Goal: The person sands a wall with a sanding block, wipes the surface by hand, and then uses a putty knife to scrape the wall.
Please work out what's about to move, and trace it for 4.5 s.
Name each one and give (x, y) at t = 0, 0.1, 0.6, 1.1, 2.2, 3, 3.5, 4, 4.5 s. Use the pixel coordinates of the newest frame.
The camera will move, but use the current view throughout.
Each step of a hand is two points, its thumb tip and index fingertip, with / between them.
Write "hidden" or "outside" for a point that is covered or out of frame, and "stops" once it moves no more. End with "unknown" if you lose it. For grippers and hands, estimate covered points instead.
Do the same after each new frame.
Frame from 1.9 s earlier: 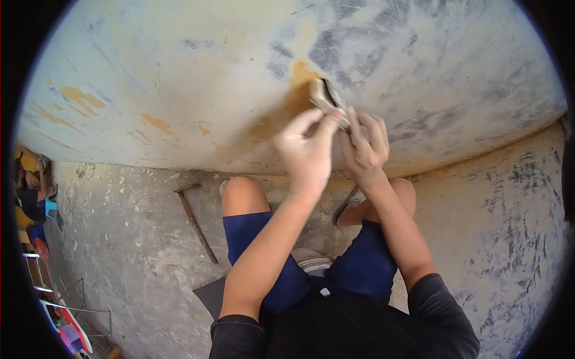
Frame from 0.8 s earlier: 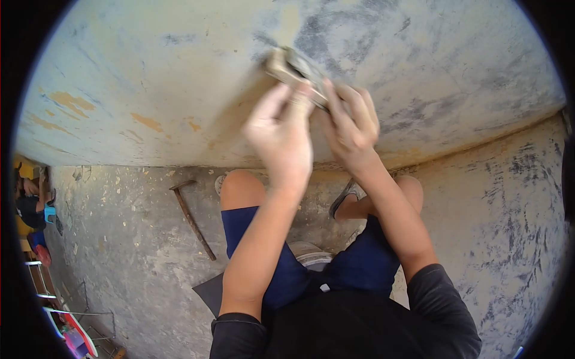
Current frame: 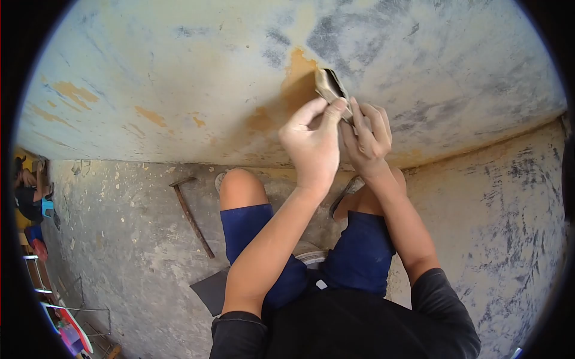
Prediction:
sanding block wrapped in sandpaper: (334, 93) (296, 66) (336, 97) (341, 104) (316, 86) (342, 103) (333, 97) (306, 74) (275, 57)
left hand: (341, 102)/(334, 101) (303, 73)/(295, 63) (343, 106)/(338, 106) (346, 111)/(340, 111) (320, 94)/(319, 95) (343, 110)/(341, 111) (336, 107)/(333, 105) (314, 84)/(309, 79) (274, 60)/(267, 57)
right hand: (347, 119)/(353, 97) (320, 98)/(326, 72) (347, 121)/(356, 99) (352, 127)/(359, 107) (338, 116)/(343, 93) (351, 124)/(357, 103) (347, 121)/(353, 101) (330, 105)/(336, 80) (303, 90)/(307, 63)

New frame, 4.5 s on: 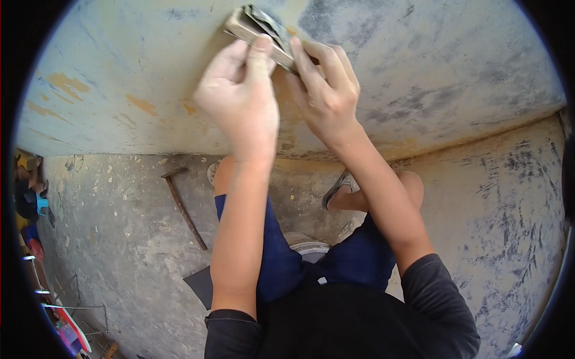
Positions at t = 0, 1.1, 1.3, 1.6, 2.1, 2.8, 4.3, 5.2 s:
sanding block wrapped in sandpaper: (266, 38) (272, 37) (286, 58) (330, 109) (325, 135) (311, 140) (313, 140) (316, 137)
left hand: (264, 40)/(258, 38) (270, 35)/(272, 37) (286, 65)/(280, 61) (328, 113)/(311, 101) (296, 116)/(291, 107) (302, 120)/(298, 117) (313, 139)/(302, 119) (300, 126)/(285, 113)
right hand: (295, 71)/(298, 43) (300, 71)/(303, 42) (312, 87)/(316, 58) (324, 139)/(350, 99) (344, 135)/(319, 129) (331, 144)/(307, 134) (323, 139)/(311, 132) (329, 132)/(314, 126)

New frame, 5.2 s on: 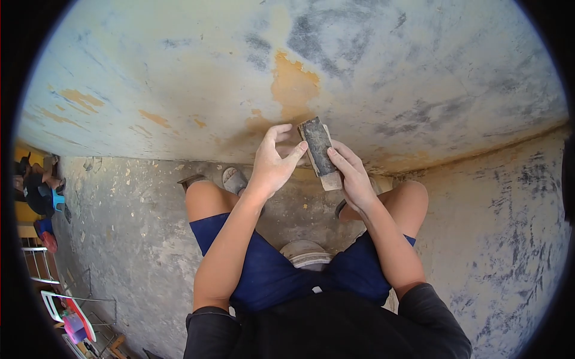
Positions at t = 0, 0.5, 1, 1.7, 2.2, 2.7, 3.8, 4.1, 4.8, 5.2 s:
sanding block wrapped in sandpaper: (320, 153) (312, 147) (322, 149) (321, 143) (320, 118) (319, 98) (357, 86) (273, 70) (349, 95) (289, 76)
left hand: (304, 142)/(291, 128) (310, 148)/(306, 131) (316, 159)/(315, 133) (313, 151)/(316, 137) (305, 127)/(304, 108) (302, 106)/(295, 92) (267, 96)/(179, 99) (272, 99)/(188, 106) (275, 107)/(193, 104) (272, 108)/(191, 105)
right hand: (331, 149)/(318, 142) (320, 161)/(314, 140) (320, 160)/(322, 140) (313, 163)/(316, 142) (336, 131)/(314, 121) (333, 111)/(312, 100) (367, 99)/(367, 100) (295, 81)/(289, 81) (359, 116)/(353, 106) (308, 95)/(293, 89)

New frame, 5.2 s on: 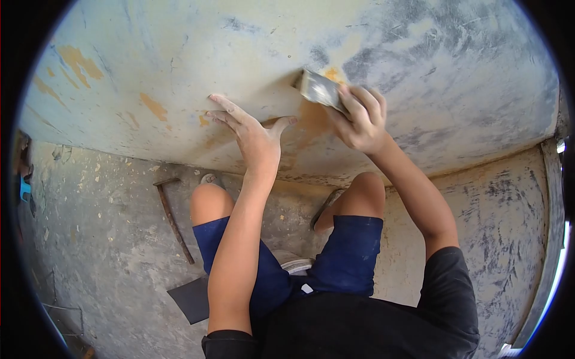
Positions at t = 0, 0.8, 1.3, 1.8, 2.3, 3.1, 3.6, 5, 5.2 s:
sanding block wrapped in sandpaper: (323, 92) (339, 101) (338, 95) (339, 93) (330, 83) (359, 108) (363, 118) (357, 105) (314, 96)
right hand: (335, 111)/(328, 104) (341, 119)/(338, 112) (336, 112)/(333, 105) (335, 108)/(333, 100) (331, 102)/(326, 93) (359, 120)/(355, 111) (363, 127)/(360, 121) (369, 121)/(369, 118) (330, 110)/(330, 105)

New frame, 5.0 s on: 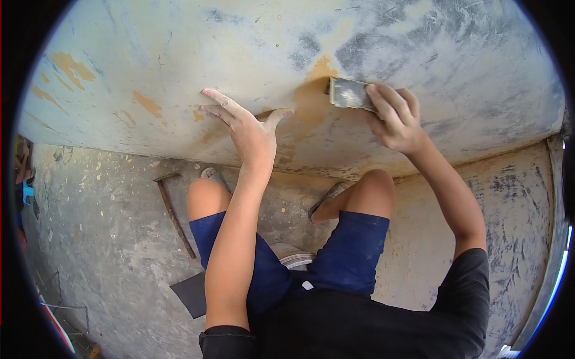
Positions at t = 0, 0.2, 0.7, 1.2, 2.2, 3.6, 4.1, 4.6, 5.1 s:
sanding block wrapped in sandpaper: (354, 94) (307, 86) (300, 83) (289, 79) (279, 75) (355, 95) (360, 97) (365, 97) (364, 100)
right hand: (367, 111)/(367, 109) (325, 101)/(325, 95) (327, 99)/(321, 93) (316, 97)/(306, 89) (309, 96)/(298, 87) (369, 117)/(363, 105) (374, 116)/(368, 107) (381, 120)/(375, 107) (377, 119)/(372, 110)

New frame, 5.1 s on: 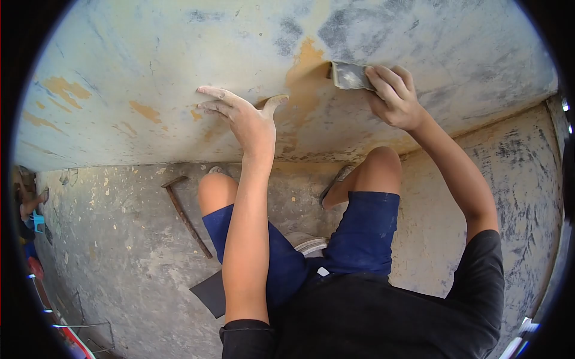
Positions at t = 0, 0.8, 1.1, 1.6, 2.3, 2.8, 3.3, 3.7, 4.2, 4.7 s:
sanding block wrapped in sandpaper: (355, 76) (295, 60) (317, 55) (304, 45) (302, 46) (304, 48) (308, 51) (273, 40) (279, 42) (274, 39)
right hand: (371, 94)/(365, 85) (325, 79)/(312, 71) (339, 79)/(328, 68) (329, 69)/(318, 58) (332, 76)/(316, 60) (334, 72)/(324, 63) (335, 76)/(324, 65) (308, 68)/(297, 56) (312, 69)/(299, 57) (302, 64)/(291, 53)

